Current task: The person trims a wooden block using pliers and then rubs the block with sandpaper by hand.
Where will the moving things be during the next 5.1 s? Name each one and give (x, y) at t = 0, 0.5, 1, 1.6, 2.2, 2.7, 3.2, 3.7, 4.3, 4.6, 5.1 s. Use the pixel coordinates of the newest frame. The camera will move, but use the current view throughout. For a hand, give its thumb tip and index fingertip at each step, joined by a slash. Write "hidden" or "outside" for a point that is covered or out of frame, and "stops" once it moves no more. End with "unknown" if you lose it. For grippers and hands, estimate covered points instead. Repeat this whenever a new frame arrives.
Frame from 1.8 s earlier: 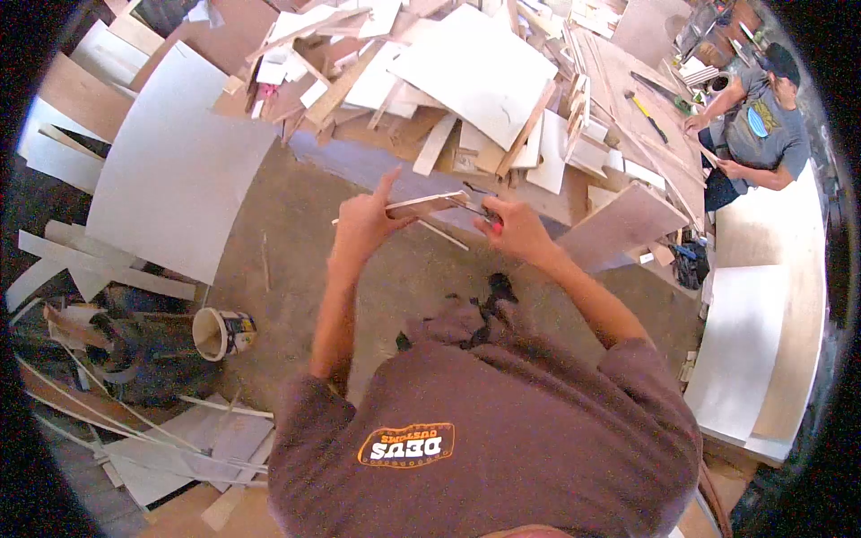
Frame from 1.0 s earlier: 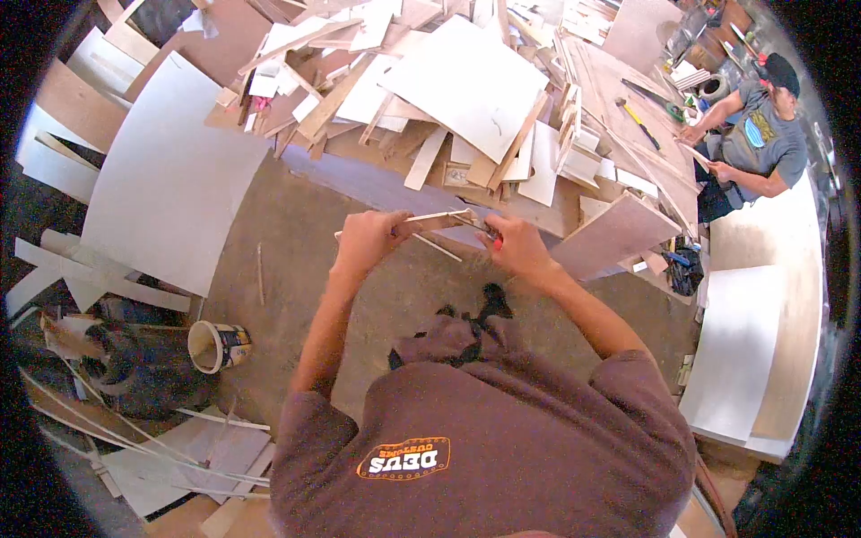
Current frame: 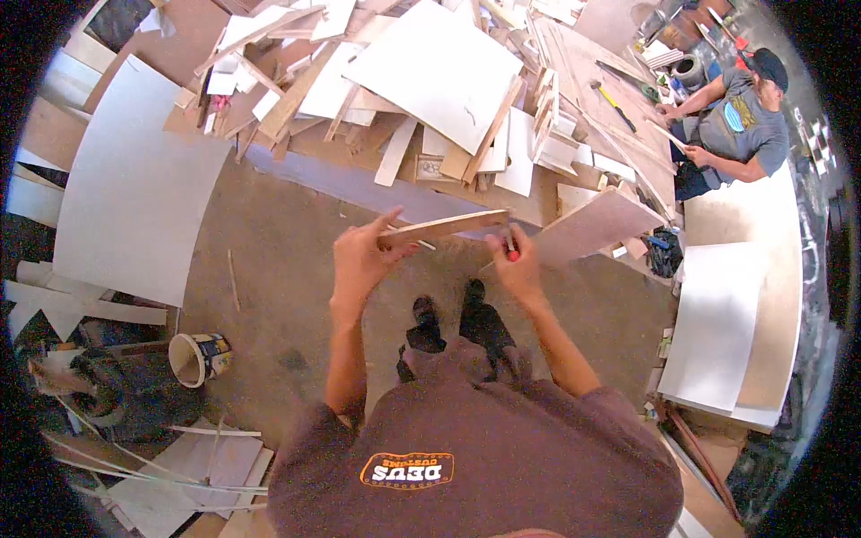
red-handled pliers: (510, 242) (573, 289) (607, 328) (629, 325) (536, 268) (494, 243) (470, 257) (479, 262) (486, 260) (482, 254) (478, 252)
narrow wooden strip: (441, 227) (553, 260) (633, 299) (589, 325) (468, 267) (406, 243) (393, 253) (411, 252) (424, 244) (410, 249) (411, 265)
left hand: (409, 245)/(397, 214) (517, 267)/(504, 229) (639, 307)/(641, 283) (612, 320)/(622, 293) (512, 266)/(514, 234) (447, 245)/(435, 210) (423, 260)/(423, 224) (430, 270)/(413, 234) (436, 257)/(413, 231) (436, 260)/(406, 231) (438, 271)/(415, 243)
right hand: (488, 238)/(498, 237) (559, 275)/(564, 283) (594, 331)/(596, 327) (626, 323)/(634, 310) (530, 264)/(541, 247) (477, 250)/(487, 227) (454, 254)/(461, 227) (470, 258)/(475, 240) (467, 263)/(478, 239) (468, 252)/(478, 232) (470, 259)/(474, 238)

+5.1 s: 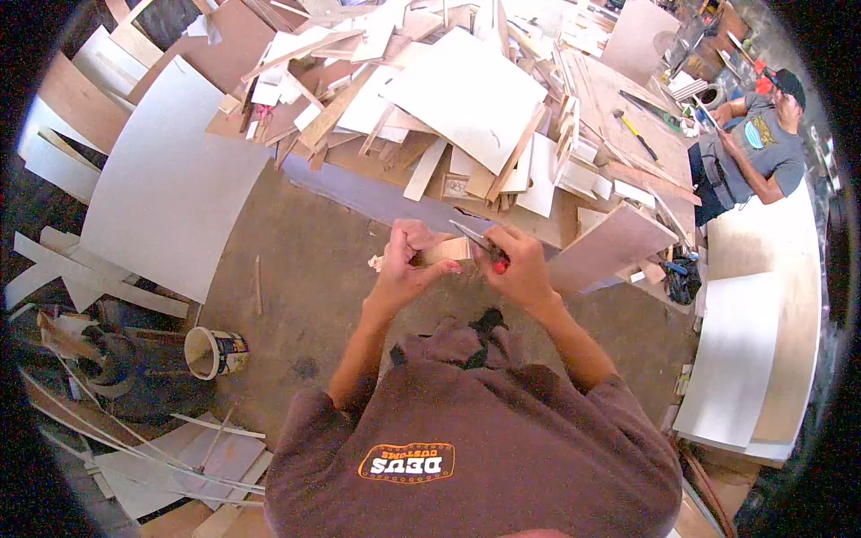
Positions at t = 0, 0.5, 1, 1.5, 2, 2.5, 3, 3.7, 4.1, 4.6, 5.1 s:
red-handled pliers: (490, 250) (501, 256) (506, 242) (483, 239) (471, 249) (463, 241) (471, 245) (471, 240) (500, 254) (531, 281) (650, 349)
narrow wooden strip: (426, 254) (439, 255) (425, 227) (429, 233) (415, 241) (404, 240) (413, 236) (419, 238) (442, 240) (507, 264) (627, 338)
left hand: (452, 264)/(431, 233) (466, 270)/(444, 230) (444, 235)/(430, 214) (436, 241)/(440, 221) (431, 253)/(425, 225) (421, 251)/(416, 226) (430, 251)/(427, 219) (433, 256)/(429, 224) (454, 256)/(452, 227) (514, 274)/(517, 260) (638, 320)/(642, 303)
right hand: (482, 256)/(486, 237) (490, 263)/(494, 242) (489, 248)/(505, 225) (468, 246)/(482, 222) (452, 259)/(460, 226) (452, 248)/(449, 221) (451, 256)/(456, 223) (463, 243)/(467, 227) (485, 253)/(496, 229) (530, 283)/(536, 270) (656, 351)/(662, 344)

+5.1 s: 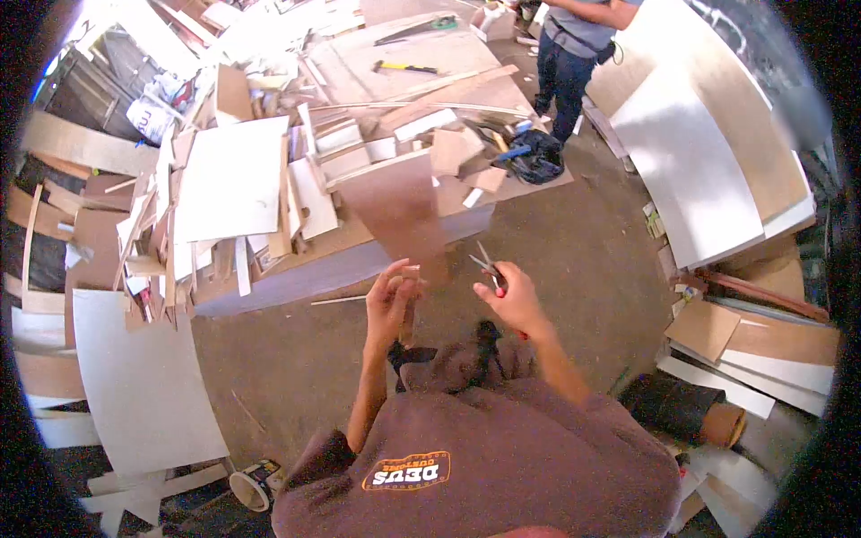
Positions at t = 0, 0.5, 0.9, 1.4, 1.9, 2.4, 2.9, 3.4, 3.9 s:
red-handled pliers: (495, 277) (548, 255) (541, 188) (483, 137) (470, 121) (476, 110) stops
narrow wooden strip: (408, 309) (503, 250) (496, 183) (462, 174) (467, 172) (464, 156) (457, 127) stops
left hand: (408, 282)/(404, 261) (507, 193)/(497, 180) (477, 129)/(468, 129) (428, 131)/(421, 132) (426, 132)/(421, 135) (433, 117)/(426, 118) (453, 141)/(444, 142) (448, 147)/(446, 154) (453, 136)/(458, 146)
right hand: (478, 288)/(490, 270) (542, 239)/(549, 223) (538, 159)/(541, 161) (472, 119)/(472, 118) (474, 121)/(473, 112) (477, 141)/(472, 142) (465, 120)/(467, 111) (452, 155)/(453, 142) (472, 150)/(469, 131)

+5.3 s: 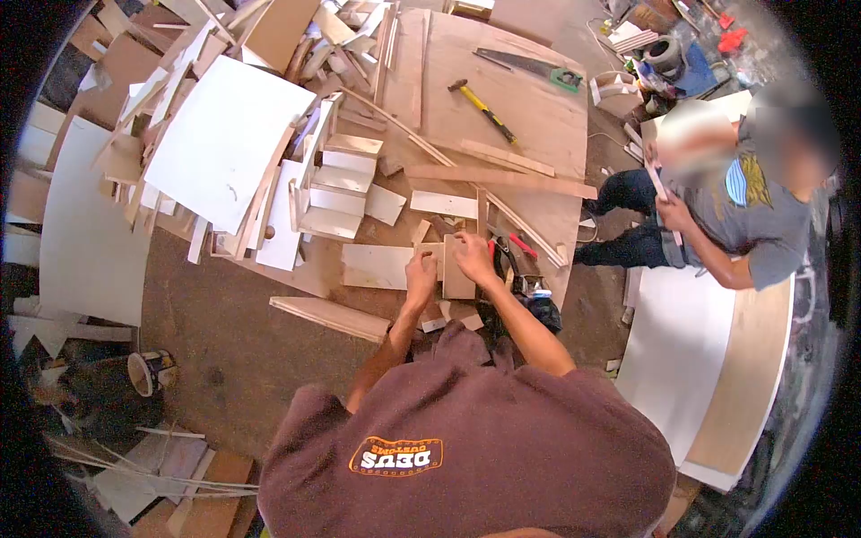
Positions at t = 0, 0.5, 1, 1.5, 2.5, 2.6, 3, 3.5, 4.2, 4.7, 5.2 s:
dark brown sandpaper: hidden hidden (466, 284) (388, 407) (170, 417) (161, 407) (134, 340) (107, 280) (86, 225) (81, 181) (99, 166)
left hand: (434, 255)/(430, 252) (423, 251)/(419, 248) (440, 265)/(441, 256) (376, 393)/(383, 379) (160, 422)/(154, 405) (156, 412)/(150, 394) (132, 349)/(125, 334) (92, 284)/(94, 277) (76, 229)/(82, 220) (80, 182)/(87, 178) (102, 160)/(105, 158)
right hand: (454, 248)/(458, 234) (435, 227)/(440, 214) (458, 274)/(461, 266) (393, 416)/(400, 407) (177, 419)/(176, 406) (169, 413)/(169, 400) (141, 346)/(144, 335) (115, 279)/(120, 268) (89, 225)/(92, 219) (76, 186)/(82, 182) (95, 167)/(103, 163)

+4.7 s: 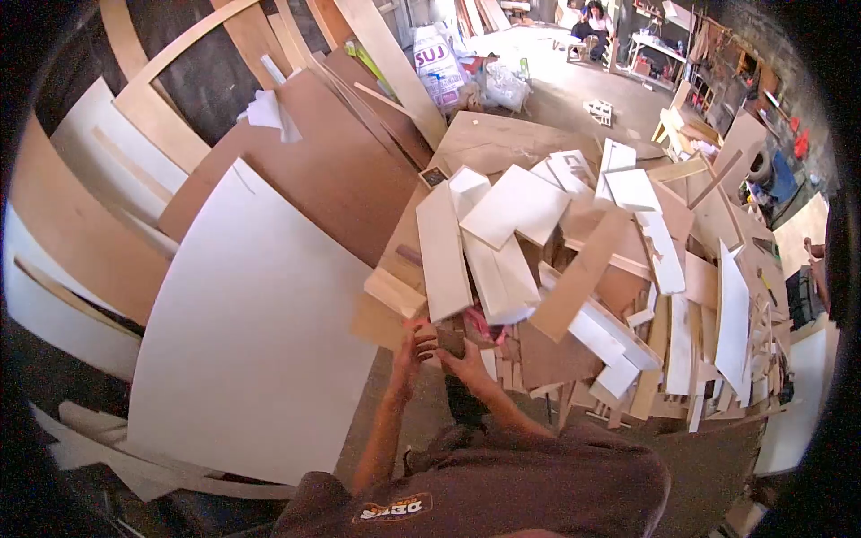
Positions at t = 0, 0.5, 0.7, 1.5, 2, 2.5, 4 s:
dark brown sandpaper: (449, 340) (438, 305) (423, 302) (419, 300) (418, 301) (399, 269) (362, 197)
thick pale wooden block: (393, 292) (396, 294) (402, 298) (403, 297) (398, 290) (361, 228) (350, 199)
left hand: (410, 335)/(422, 327) (387, 283)/(382, 277) (393, 281)/(386, 270) (392, 276)/(397, 271) (381, 272)/(384, 263) (352, 221)/(359, 187) (324, 231)/(354, 174)
right hand: (437, 351)/(441, 342) (428, 305)/(446, 300) (410, 303)/(430, 301) (408, 305)/(425, 299) (407, 301)/(421, 302) (386, 262)/(396, 260) (359, 199)/(367, 186)

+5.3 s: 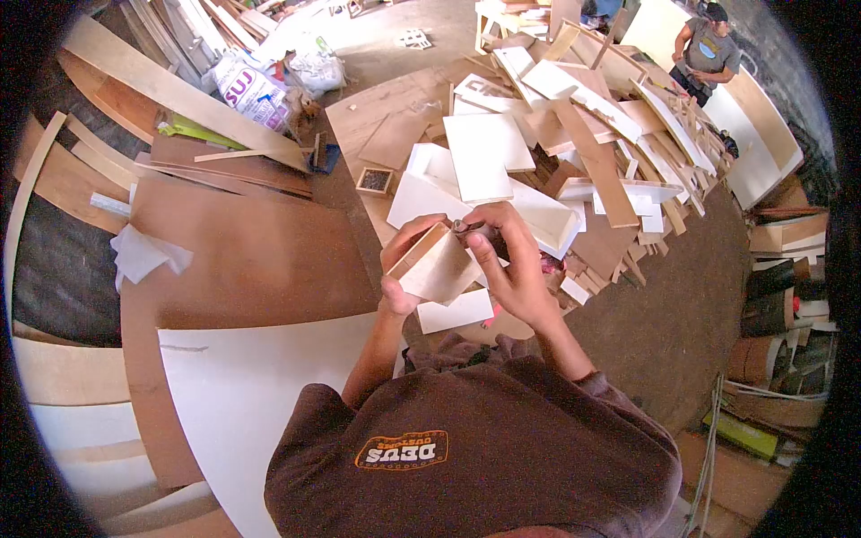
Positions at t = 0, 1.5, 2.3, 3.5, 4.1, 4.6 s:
dark brown sandpaper: (482, 237) (475, 221) (456, 231) (468, 244) (467, 240) (460, 236)
left hand: (381, 287)/(436, 217) (384, 239)/(429, 206) (367, 234)/(422, 213) (375, 247)/(414, 220) (347, 251)/(403, 224) (399, 264)/(417, 225)
right hand: (473, 238)/(469, 220) (468, 226)/(469, 209) (453, 238)/(450, 214) (463, 244)/(458, 229) (451, 246)/(457, 218) (453, 241)/(450, 221)

